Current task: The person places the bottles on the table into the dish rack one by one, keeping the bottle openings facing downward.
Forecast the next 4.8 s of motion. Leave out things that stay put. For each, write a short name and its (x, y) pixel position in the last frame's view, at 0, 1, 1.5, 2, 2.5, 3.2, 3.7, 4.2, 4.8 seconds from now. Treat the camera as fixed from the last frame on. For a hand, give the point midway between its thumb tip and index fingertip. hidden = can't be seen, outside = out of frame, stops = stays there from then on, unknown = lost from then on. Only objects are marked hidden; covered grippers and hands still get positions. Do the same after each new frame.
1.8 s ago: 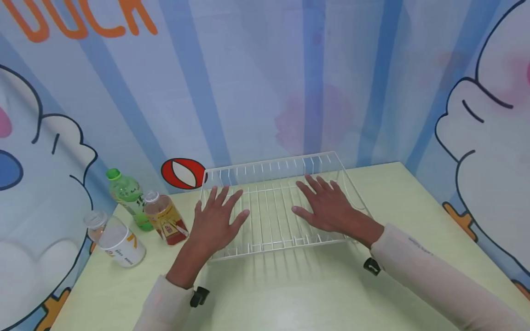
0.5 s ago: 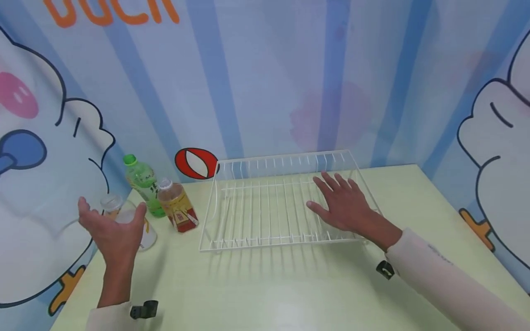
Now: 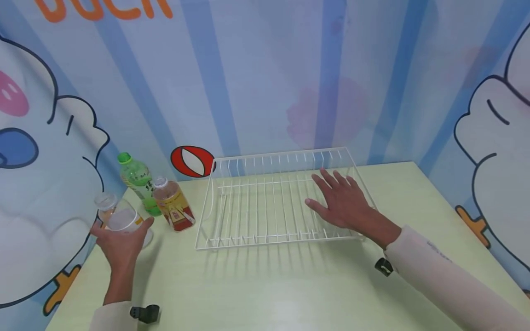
clear bottle with white label: (123, 221) (122, 219) (116, 206) (136, 196) (163, 190) (206, 186) (227, 194) (256, 206) (266, 215)
left hand: (133, 213) (135, 219) (128, 207) (143, 191) (165, 188) (201, 187) (223, 193) (248, 204) (258, 211)
right hand: (308, 187) (307, 192) (308, 191) (309, 191) (324, 192) (323, 191) (315, 187) (295, 196) (295, 207)

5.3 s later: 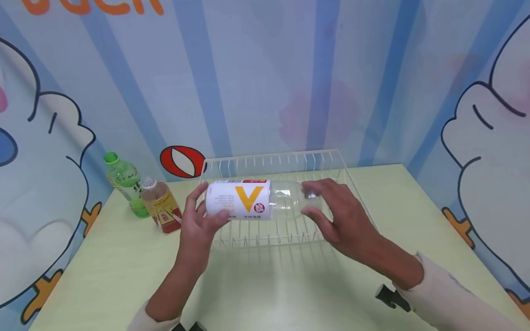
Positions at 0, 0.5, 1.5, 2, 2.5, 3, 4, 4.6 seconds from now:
clear bottle with white label: (259, 200) (258, 200) (227, 191) (213, 186) (203, 181) (205, 179) (217, 181) (224, 178)
left hand: (224, 194) (227, 191) (202, 181) (195, 176) (193, 166) (203, 160) (212, 162) (224, 155)
right hand: (299, 196) (299, 198) (329, 202) (335, 205) (344, 206) stops

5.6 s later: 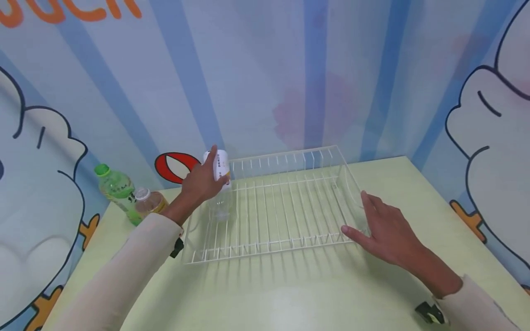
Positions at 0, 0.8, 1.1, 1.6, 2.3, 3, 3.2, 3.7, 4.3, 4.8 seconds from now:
bottle with red and gold label: (156, 211) (156, 211) (156, 211) (156, 211) (156, 211) (156, 208) (157, 208) (153, 197) (169, 180) (189, 181)
left hand: (224, 161) (212, 153) (192, 159) (152, 173) (166, 203) (170, 214) (171, 216) (165, 206) (179, 189) (199, 186)

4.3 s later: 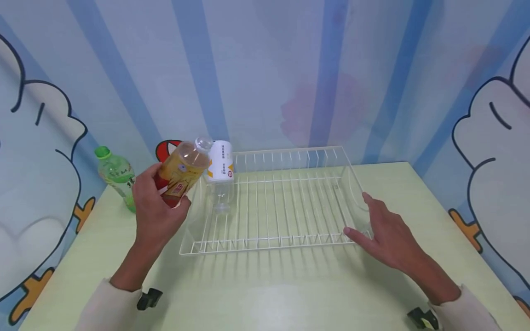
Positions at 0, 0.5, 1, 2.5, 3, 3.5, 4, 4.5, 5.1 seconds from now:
bottle with red and gold label: (182, 172) (206, 173) (226, 181) (276, 205) (274, 203) (278, 197) (278, 198) (274, 197) (262, 192)
left hand: (181, 179) (201, 177) (218, 186) (260, 201) (254, 197) (249, 189) (257, 192) (254, 189) (244, 184)
right hand: (348, 207) (347, 208) (341, 207) (309, 208) (313, 207) (316, 205) (315, 206) (313, 206) (330, 208)

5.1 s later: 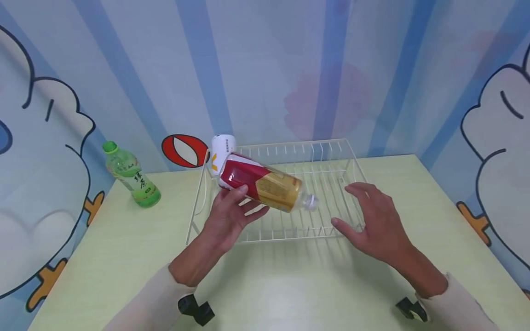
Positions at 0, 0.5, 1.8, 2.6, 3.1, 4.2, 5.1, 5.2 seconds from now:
bottle with red and gold label: (265, 184) (259, 186) (259, 164) stops
left hand: (248, 177) (243, 176) (250, 150) (261, 154) (261, 156) (260, 155) (215, 136) (203, 134)
right hand: (334, 201) (349, 202) (354, 203) stops

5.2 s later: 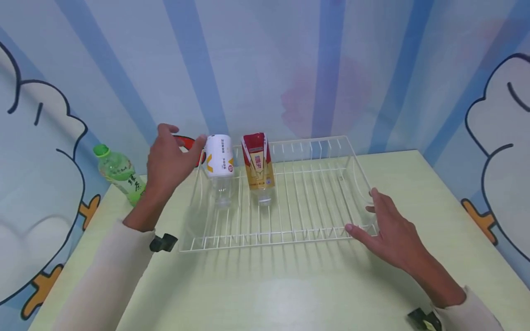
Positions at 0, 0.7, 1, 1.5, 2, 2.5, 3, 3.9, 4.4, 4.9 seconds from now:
green tea bottle: (123, 176) (123, 176) (123, 176) (123, 176) (123, 176) (123, 177) (124, 176) (140, 161) (154, 153) (165, 146)
left hand: (196, 135) (114, 147) (110, 163) (128, 183) (140, 184) (141, 185) (139, 184) (150, 171) (157, 163) (163, 155)

